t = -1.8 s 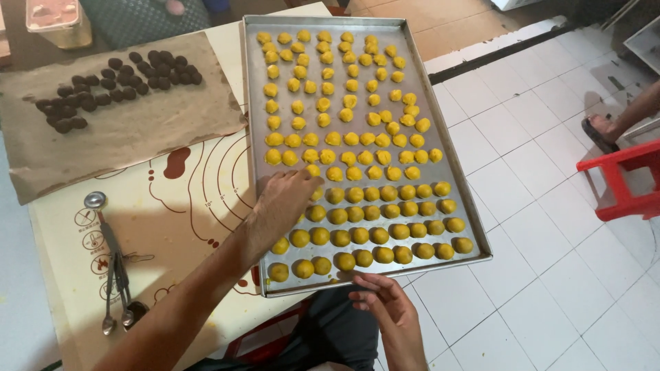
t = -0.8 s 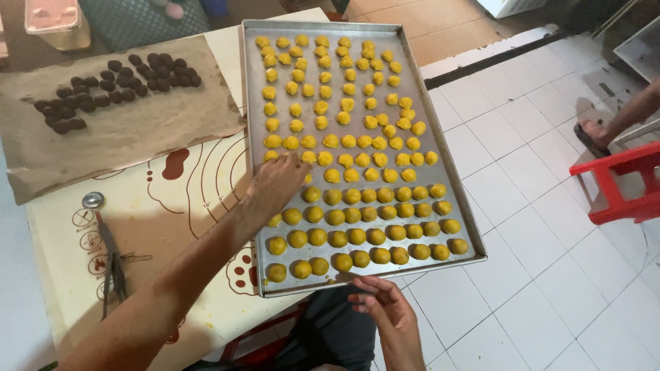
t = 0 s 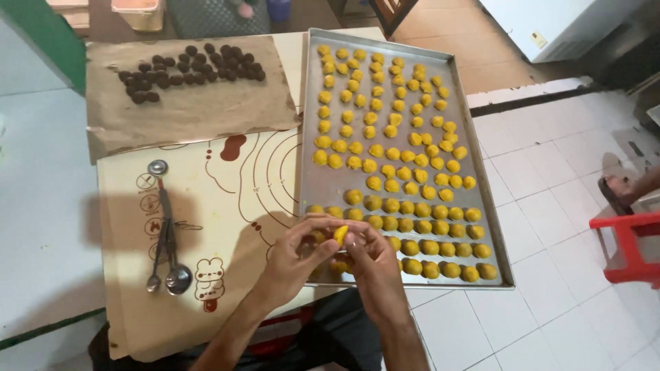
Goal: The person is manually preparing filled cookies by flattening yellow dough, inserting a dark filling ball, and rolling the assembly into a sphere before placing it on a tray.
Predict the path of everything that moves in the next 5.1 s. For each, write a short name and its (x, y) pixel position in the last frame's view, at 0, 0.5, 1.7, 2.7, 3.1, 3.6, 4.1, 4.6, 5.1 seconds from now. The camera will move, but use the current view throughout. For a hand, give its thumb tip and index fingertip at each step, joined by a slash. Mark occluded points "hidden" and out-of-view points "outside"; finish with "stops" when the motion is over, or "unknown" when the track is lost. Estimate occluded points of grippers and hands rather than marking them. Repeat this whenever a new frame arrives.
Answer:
yellow dough piece: (340, 235) (252, 258) (253, 262) (244, 261) (241, 259) (250, 267) (248, 270) (253, 273) (248, 270)
left hand: (339, 245)/(345, 226) (204, 222)/(263, 187) (202, 229)/(265, 190) (195, 231)/(262, 191) (187, 231)/(254, 187) (200, 233)/(269, 193) (203, 231)/(270, 195) (214, 232)/(277, 200) (200, 237)/(269, 198)
right hand: (348, 235)/(339, 227) (252, 260)/(257, 235) (270, 302)/(255, 274) (254, 313)/(244, 269) (261, 314)/(243, 281) (275, 307)/(264, 272) (268, 293)/(253, 262) (260, 308)/(249, 275) (253, 323)/(247, 283)

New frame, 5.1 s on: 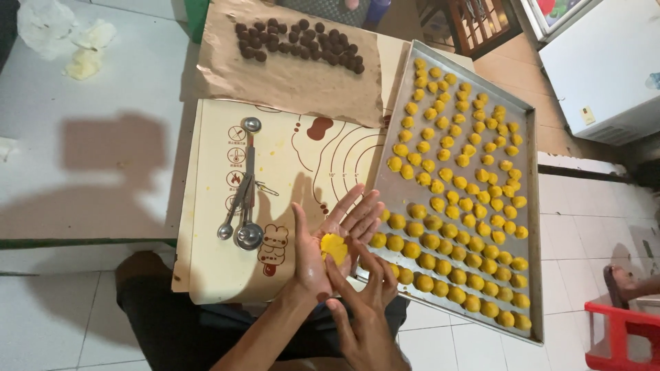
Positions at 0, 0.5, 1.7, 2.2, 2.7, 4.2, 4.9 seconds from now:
yellow dough piece: (333, 248) (337, 253) (343, 259) (342, 269) (340, 260) (337, 259) (328, 251)
left hand: (291, 203)/(363, 187) (294, 208)/(371, 195) (297, 211)/(381, 207) (306, 210)/(389, 212) (301, 207)/(378, 206) (307, 206)/(375, 204) (285, 205)/(358, 194)
right hand: (332, 299)/(324, 260) (338, 299)/(330, 261) (343, 288)/(332, 263) (355, 277)/(333, 257) (351, 291)/(337, 264) (339, 305)/(335, 271) (335, 297)/(330, 261)

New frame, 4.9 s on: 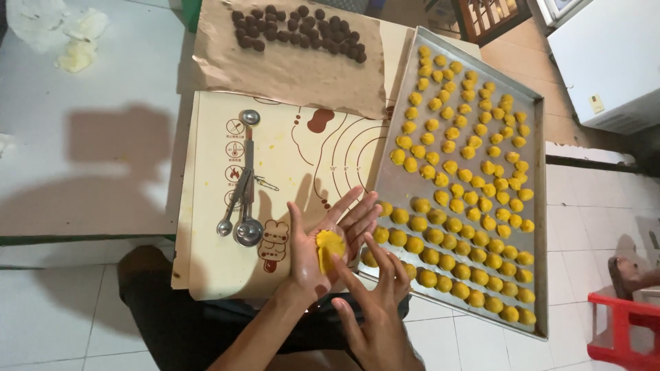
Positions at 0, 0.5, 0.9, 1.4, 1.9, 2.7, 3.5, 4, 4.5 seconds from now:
yellow dough piece: (330, 248) (327, 243) (333, 236) (329, 221) (294, 213) (275, 175) (217, 188) (236, 201) (322, 239)
dark filling ball: (259, 45) (259, 45) (259, 45) (259, 45) (259, 45) (259, 45) (281, 64) (297, 78) hidden
left hand: (286, 202)/(361, 190) (283, 198)/(358, 184) (293, 186)/(372, 179) (287, 176)/(369, 170) (252, 162)/(336, 155) (241, 125)/(306, 118) (163, 135)/(244, 119) (185, 148)/(262, 132) (291, 186)/(357, 181)
right hand: (337, 296)/(331, 259) (319, 299)/(322, 248) (325, 291)/(333, 241) (308, 289)/(323, 233) (290, 278)/(304, 220) (293, 194)/(282, 160) (251, 50)/(255, 36) (287, 83)/(294, 75) (335, 247)/(347, 224)

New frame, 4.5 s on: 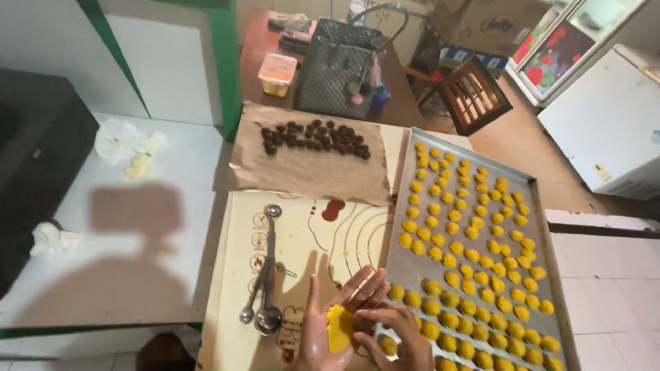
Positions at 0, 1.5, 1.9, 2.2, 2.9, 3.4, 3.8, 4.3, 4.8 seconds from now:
yellow dough piece: (339, 328) (383, 342) (380, 337) (372, 341) (366, 350) (363, 344) (361, 345) (372, 347) (370, 342)
dark filling ball: hidden (384, 338) (379, 339) (375, 341) (369, 348) (364, 342) (363, 343) (374, 345) (372, 343)
left hand: (310, 276)/(370, 268) (396, 317)/(413, 277) (371, 290)/(410, 278) (361, 284)/(407, 280) (357, 292)/(404, 292) (374, 309)/(391, 283) (375, 316)/(390, 286) (393, 311)/(407, 291) (376, 294)/(402, 294)
right hand: (352, 337)/(362, 313) (387, 356)/(394, 333) (375, 362)/(367, 334) (386, 361)/(382, 336) (370, 350)/(373, 341) (372, 351)/(373, 322) (372, 358)/(372, 327) (375, 356)/(380, 337) (375, 351)/(378, 321)

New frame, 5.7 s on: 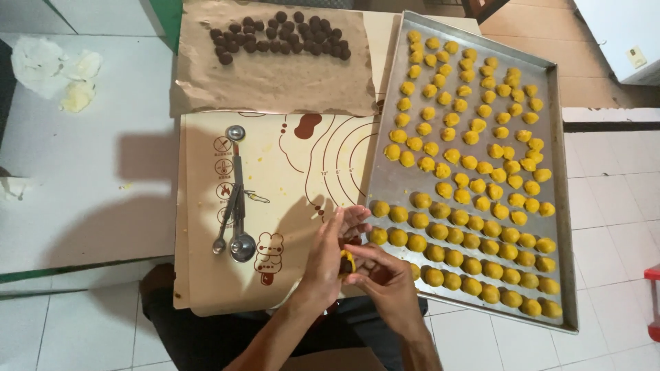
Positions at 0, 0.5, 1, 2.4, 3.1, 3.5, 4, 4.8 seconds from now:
yellow dough piece: (349, 262) (384, 235) (374, 246) (370, 243) (365, 232) (366, 233) (362, 224) (361, 254)
dark filling ball: (345, 265) (391, 232) hidden (375, 239) (369, 228) (370, 228) (366, 221) (362, 249)
brown parchment sheet with dark filling balls: (274, 56) (274, 56) (274, 56) (273, 58) (269, 72) (270, 80) (268, 86) (268, 88)
left hand: (339, 211)/(365, 213) (365, 217)/(377, 211) (367, 257)/(377, 237) (256, 111)/(263, 104) (255, 114)/(261, 112) (253, 125)/(260, 129) (257, 140)/(260, 135) (344, 255)/(355, 232)
right hand: (344, 280)/(345, 245) (394, 242)/(390, 216) (386, 249)/(372, 226) (382, 248)/(370, 226) (377, 236)/(365, 217) (377, 237)/(366, 217) (372, 228)/(363, 209) (372, 259)/(369, 233)

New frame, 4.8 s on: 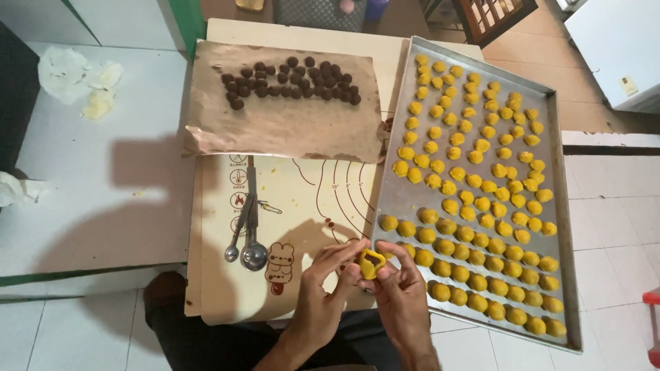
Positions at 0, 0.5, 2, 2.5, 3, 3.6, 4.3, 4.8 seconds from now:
yellow dough piece: (371, 264) (375, 269) (372, 284) (369, 291) (372, 301) (372, 306) (372, 296) (372, 296)
dark filling ball: (372, 260) hidden hidden hidden (371, 299) hidden hidden hidden
left hand: (357, 264)/(366, 242) (376, 273)/(380, 258) (368, 294)/(370, 278) (372, 287)/(384, 286) (364, 312)/(380, 282) (373, 320)/(387, 296) (378, 315)/(381, 270) (369, 301)/(380, 278)
right hand: (381, 269)/(377, 245) (382, 272)/(376, 252) (389, 286)/(374, 263) (380, 289)/(362, 267) (378, 310)/(367, 281) (380, 313)/(365, 292) (375, 302)/(363, 272) (378, 300)/(362, 280)

